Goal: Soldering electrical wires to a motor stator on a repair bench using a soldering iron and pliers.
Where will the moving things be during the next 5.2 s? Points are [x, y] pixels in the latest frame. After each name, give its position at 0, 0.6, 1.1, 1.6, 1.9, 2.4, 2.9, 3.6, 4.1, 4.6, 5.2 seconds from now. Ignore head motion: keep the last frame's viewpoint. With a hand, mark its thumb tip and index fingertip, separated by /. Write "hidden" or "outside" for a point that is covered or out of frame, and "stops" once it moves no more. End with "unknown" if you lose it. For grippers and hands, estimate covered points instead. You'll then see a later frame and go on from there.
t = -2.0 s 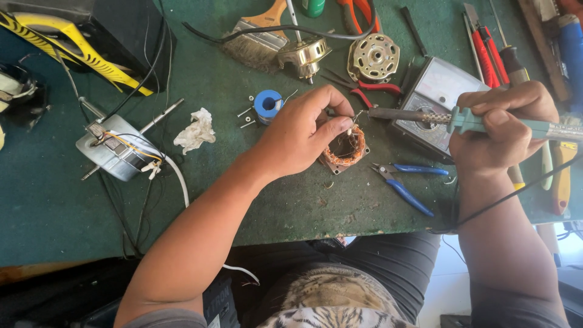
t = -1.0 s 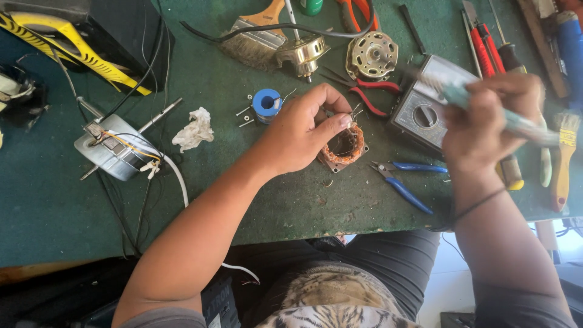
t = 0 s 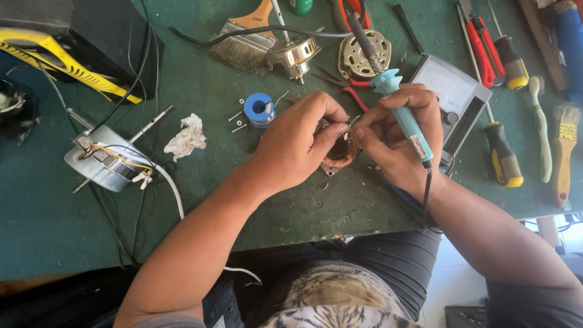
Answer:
light blue soldering iron: [390, 87] [386, 92] [387, 91] [400, 84] [404, 83] [409, 82] [407, 82] [412, 94] [412, 91] [420, 79] [416, 82]
left hand: [340, 125]/[336, 125] [329, 124]/[328, 122] [337, 122]/[334, 118] [340, 123]/[334, 119] [341, 123]/[336, 121] [339, 121]/[333, 118] [335, 121]/[334, 117] [347, 126]/[335, 122] [351, 129]/[337, 125] [336, 130]/[338, 112] [329, 108]/[333, 94]
right hand: [359, 129]/[391, 106] [363, 135]/[390, 109] [357, 134]/[389, 109] [370, 125]/[398, 103] [364, 119]/[401, 101] [377, 115]/[403, 101] [375, 113]/[400, 105] [368, 140]/[407, 115] [371, 117]/[407, 113] [382, 109]/[418, 100] [378, 109]/[412, 102]

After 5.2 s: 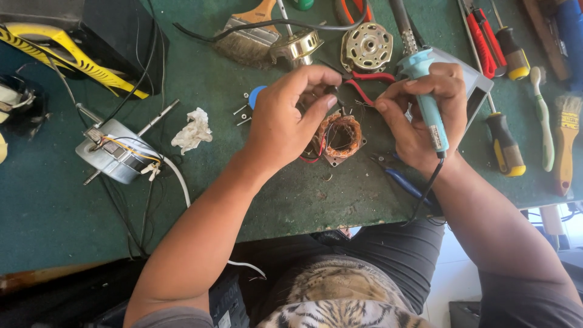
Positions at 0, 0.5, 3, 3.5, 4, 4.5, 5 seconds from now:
light blue soldering iron: [419, 70] [418, 76] hidden [407, 83] [390, 112] [395, 79] [398, 89]
copper-wound motor stator with leads: [340, 138] [341, 138] [343, 141] [345, 140] [314, 160] [338, 136] [339, 133]
left hand: [333, 98]/[338, 83] [336, 111]/[340, 85] [338, 111]/[338, 109] [343, 114]/[343, 114] [327, 134]/[328, 128] [328, 113]/[346, 109] [336, 113]/[338, 115]

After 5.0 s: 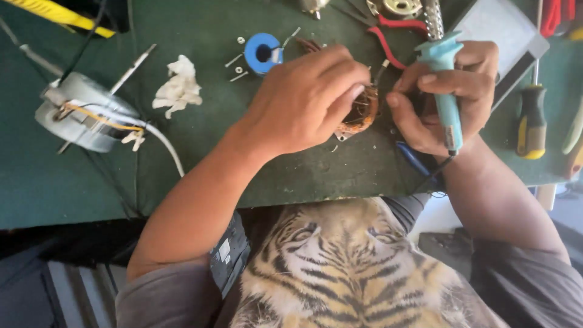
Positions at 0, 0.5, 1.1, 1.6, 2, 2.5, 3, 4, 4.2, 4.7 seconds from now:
light blue soldering iron: [442, 58] [437, 61] [448, 54] [442, 51] [425, 63] [437, 55] [437, 52] [480, 35] [500, 39] outside
copper-wound motor stator with leads: [356, 109] [362, 108] [371, 110] [370, 111] [369, 113] [368, 112] [367, 110] [373, 113] [374, 114] [367, 121]
left hand: [355, 83]/[358, 85] [365, 87]/[368, 86] [373, 85]/[380, 81] [379, 87]/[381, 82] [380, 89]/[368, 85] [385, 85]/[382, 83] [382, 92]/[373, 89] [383, 82]/[376, 78] [381, 85]/[375, 77] [369, 92]/[369, 90]
right hand: [395, 90]/[432, 83] [387, 98]/[425, 89] [400, 84]/[439, 78] [402, 87]/[433, 70] [390, 97]/[420, 80] [402, 85]/[428, 75] [404, 84]/[428, 72] [423, 69]/[461, 58] [434, 74]/[479, 54] outside

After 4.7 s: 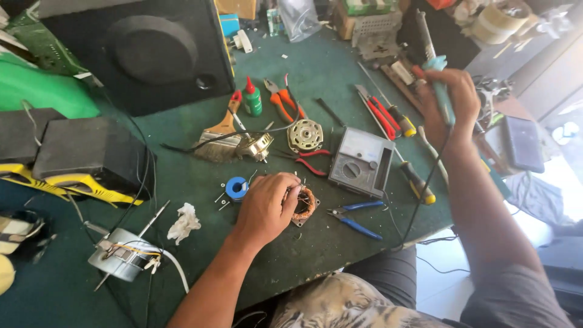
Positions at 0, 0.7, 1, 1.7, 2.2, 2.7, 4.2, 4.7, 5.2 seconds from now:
light blue soldering iron: [436, 69] [520, 170] [579, 230] outside outside outside [388, 60] hidden hidden
right hand: [425, 84]/[429, 79] [513, 182]/[516, 171] [554, 228]/[566, 225] unknown

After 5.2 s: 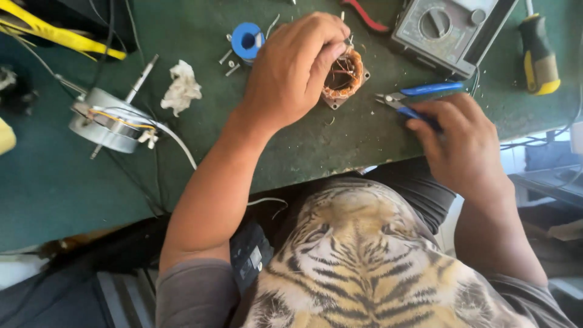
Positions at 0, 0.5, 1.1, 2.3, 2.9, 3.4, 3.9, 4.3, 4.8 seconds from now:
blue-handled flush cutters: [412, 101] [410, 109] [373, 112] [370, 111] [368, 111] [366, 114] [361, 133] [356, 131] [358, 124]
copper-wound motor stator with leads: [342, 76] [348, 75] [359, 69] [357, 66] [356, 66] [357, 66] [351, 69] stops
left hand: [339, 44]/[335, 48] [347, 50]/[346, 54] [353, 77]/[341, 81] [352, 80]/[344, 84] [353, 82]/[346, 85] [353, 83]/[345, 85] [327, 40]/[327, 46] [326, 31]/[323, 35] [328, 34]/[326, 38]
right hand: [416, 120]/[423, 108] [433, 121]/[411, 135] [382, 112]/[369, 130] [382, 113]/[374, 133] [381, 111]/[375, 136] [379, 111]/[374, 142] [365, 134]/[373, 145] [354, 143]/[367, 133] [356, 136]/[369, 128]

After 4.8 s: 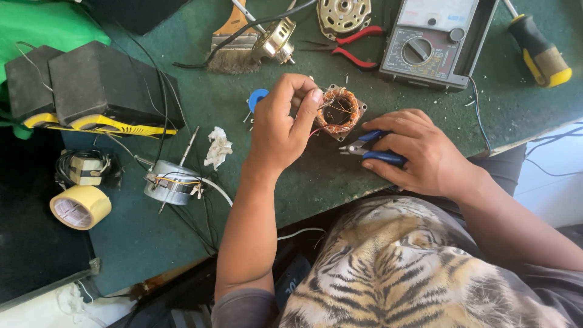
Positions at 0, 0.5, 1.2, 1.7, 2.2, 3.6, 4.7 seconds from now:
left hand: [314, 90]/[315, 92] [312, 90]/[314, 88] [304, 95]/[321, 84] [324, 92]/[325, 77] [314, 92]/[319, 79] [322, 102]/[323, 91] [323, 101]/[317, 93]
right hand: [363, 162]/[375, 153] [372, 150]/[383, 138] [316, 55]/[318, 48] [339, 44]/[337, 33] [324, 60]/[337, 56] [330, 81]/[334, 57] [324, 84]/[325, 78]

